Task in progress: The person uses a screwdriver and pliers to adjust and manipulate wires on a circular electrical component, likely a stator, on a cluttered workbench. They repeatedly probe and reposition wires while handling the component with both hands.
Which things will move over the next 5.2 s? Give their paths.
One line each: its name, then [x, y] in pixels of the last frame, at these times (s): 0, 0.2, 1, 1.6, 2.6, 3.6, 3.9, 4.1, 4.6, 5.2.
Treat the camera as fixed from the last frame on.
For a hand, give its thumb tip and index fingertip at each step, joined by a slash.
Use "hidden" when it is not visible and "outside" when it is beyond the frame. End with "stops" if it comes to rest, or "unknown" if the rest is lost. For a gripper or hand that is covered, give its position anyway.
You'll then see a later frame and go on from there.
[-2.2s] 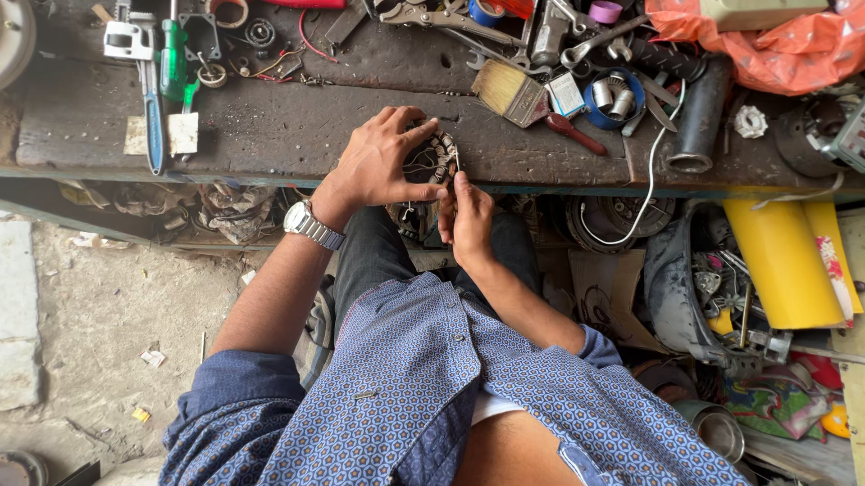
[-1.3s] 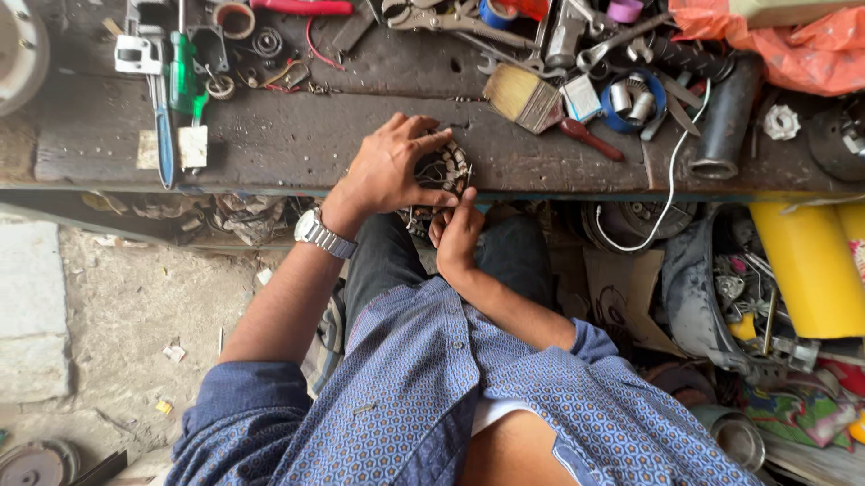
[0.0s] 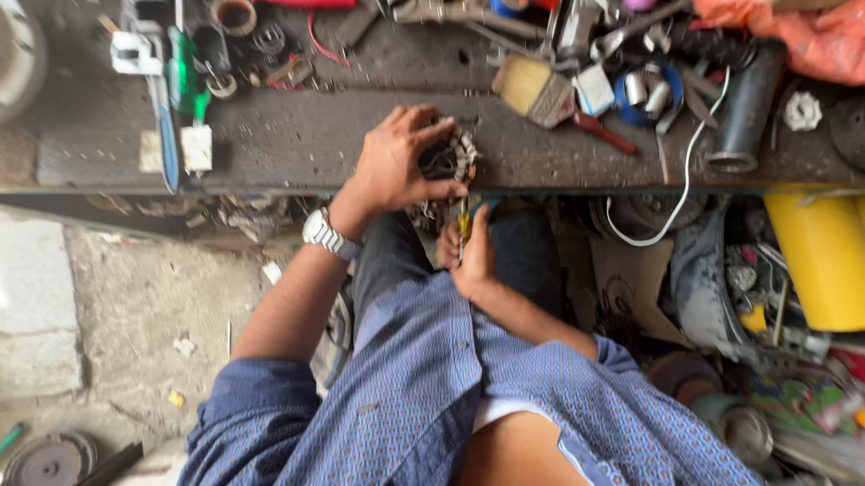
round wire-wound stator: [441, 159] [445, 156] [426, 151] [426, 151] [407, 148] [416, 146] stops
small yellow-handled screwdriver: [464, 220] [489, 230] [562, 119] [556, 112] [497, 127] [503, 130] [503, 136] [504, 135] [509, 144] [509, 144]
left hand: [463, 193]/[450, 120] [462, 192]/[457, 119] [470, 149]/[466, 141] [473, 152]/[465, 146] [459, 159]/[466, 150] [469, 154]/[464, 141] [471, 155]/[465, 134] [471, 150]/[463, 129] [469, 144]/[466, 137] [469, 150]/[467, 135]
right hand: [489, 205]/[463, 241] [507, 215]/[486, 246] [561, 105]/[554, 137] [550, 102]/[553, 137] [490, 122]/[509, 116] [501, 112]/[518, 120] [504, 115]/[520, 124] [506, 113]/[521, 123] [519, 104]/[526, 119] [676, 113]/[693, 100]

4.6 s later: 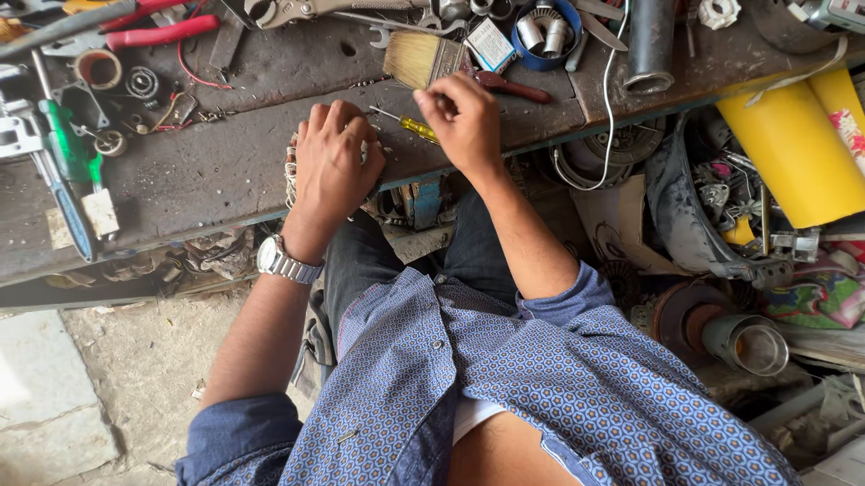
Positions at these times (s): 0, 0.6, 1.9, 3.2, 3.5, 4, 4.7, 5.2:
round wire-wound stator: [333, 162] [333, 159] [339, 152] [339, 155] [331, 150] [337, 145] [339, 145] [331, 135]
large metal scissors: [597, 19] [598, 17] [764, 31] [456, 172] [466, 187] [459, 175] [452, 179] [446, 189]
left hand: [373, 145]/[366, 139] [373, 151]/[365, 137] [384, 154]/[370, 145] [462, 201]/[456, 202] [404, 163]/[391, 144] [378, 143]/[373, 135] [380, 135]/[372, 127] [372, 122]/[363, 129]
right hand: [415, 90]/[428, 101] [591, 47]/[603, 28] [812, 26]/[811, 41] [452, 255]/[453, 243] [461, 242]/[470, 237] [453, 241]/[484, 217] [458, 235]/[497, 221] [462, 239]/[494, 224]

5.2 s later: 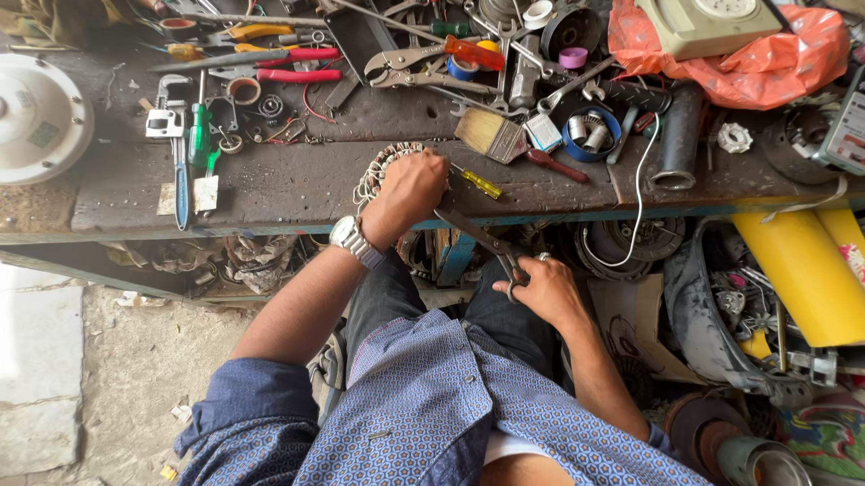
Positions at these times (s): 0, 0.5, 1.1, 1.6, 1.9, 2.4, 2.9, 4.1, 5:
large metal scissors: [489, 243] [501, 233] [494, 229] [483, 213] [483, 209] [474, 202] stops
right hand: [494, 289]/[525, 282] [499, 286]/[533, 274] [490, 291]/[527, 261] [477, 271]/[514, 240] [474, 264]/[522, 237] [460, 259]/[511, 237] [457, 255]/[502, 247] stops

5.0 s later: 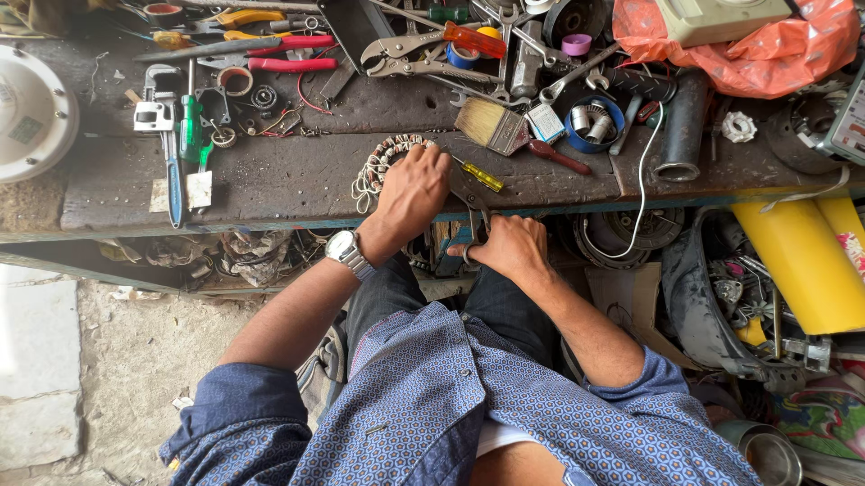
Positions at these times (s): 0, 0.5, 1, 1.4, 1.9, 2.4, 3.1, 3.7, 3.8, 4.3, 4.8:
round wire-wound stator: [406, 171] [402, 172] [401, 169] [399, 171] [398, 177] [397, 174] [390, 174] [388, 175] [388, 176] [389, 180] [388, 184]
large metal scissors: [470, 197] [468, 199] [467, 198] [466, 198] [464, 203] [454, 195] [448, 197] [449, 197] [450, 198] [450, 201] [446, 205]
left hand: [441, 169]/[440, 165] [437, 164]/[430, 168] [438, 167]/[432, 166] [440, 167]/[434, 168] [441, 167]/[430, 171] [441, 171]/[429, 172] [433, 162]/[426, 164] [431, 167]/[421, 168] [432, 169]/[420, 171] [436, 169]/[424, 173] [442, 156]/[430, 161]
right hand: [449, 254]/[496, 241] [450, 255]/[497, 235] [445, 251]/[489, 239] [447, 246]/[487, 243] [446, 258]/[493, 239] [434, 257]/[482, 246] [424, 251]/[474, 252] [431, 257]/[477, 243] [433, 258]/[479, 245] [434, 265]/[481, 255] [427, 262]/[478, 255]

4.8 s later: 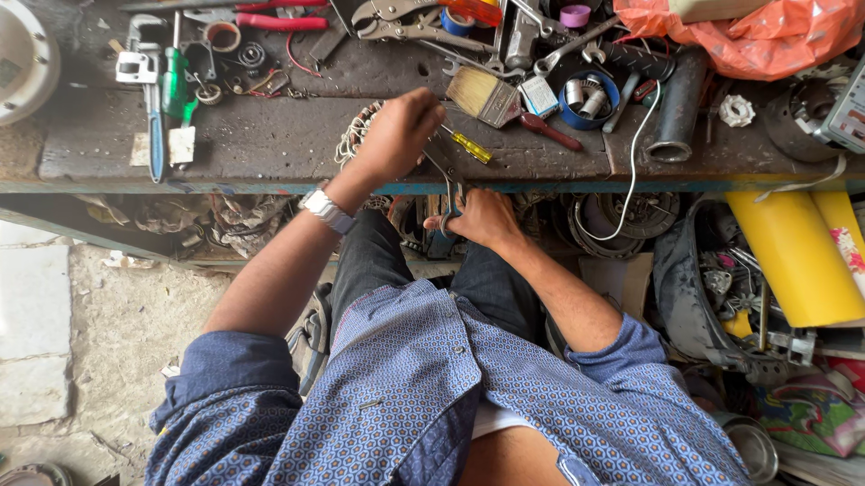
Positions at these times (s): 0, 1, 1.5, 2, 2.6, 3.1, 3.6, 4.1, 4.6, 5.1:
large metal scissors: [447, 167] [535, 110] [533, 112] [534, 102] [536, 96] [521, 100] [520, 109] stops
left hand: [445, 110]/[433, 116] [435, 156]/[429, 132] [429, 159]/[434, 142] [418, 152]/[408, 120] [342, 133]/[340, 130] [355, 143]/[351, 136] [354, 137]/[340, 114] [352, 134]/[340, 117] [423, 154]/[412, 152] [427, 158]/[431, 137]
right hand: [426, 226]/[477, 221] [543, 161]/[569, 143] [541, 159]/[563, 141] [536, 149]/[557, 133] [535, 143]/[564, 135] [529, 159]/[548, 122] [435, 156]/[439, 153] [438, 151]/[439, 146] [447, 146]/[450, 144] [456, 140]/[460, 140]

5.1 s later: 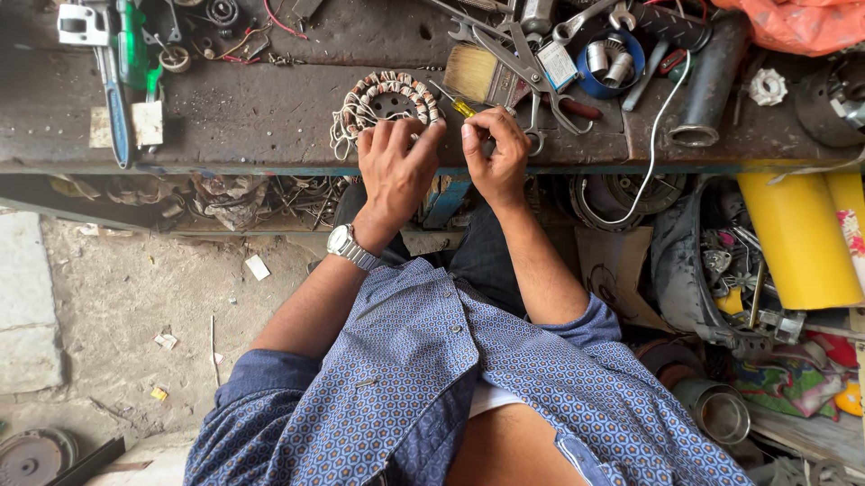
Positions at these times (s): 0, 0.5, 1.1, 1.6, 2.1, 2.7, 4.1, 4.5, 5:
left hand: [432, 146]/[438, 122] [440, 122]/[435, 121] [443, 127]/[440, 113] [443, 124]/[445, 118] [443, 118]/[431, 111] [346, 57]/[348, 61] [405, 146]/[372, 68] [390, 165]/[373, 93] [423, 142]/[408, 106]
right hand: [467, 124]/[471, 125] [477, 118]/[481, 120] [469, 126]/[476, 124] [464, 126]/[472, 125] [459, 125]/[469, 120] [442, 142]/[445, 126] [457, 137]/[454, 129] [456, 141]/[457, 131] [474, 141]/[473, 143]

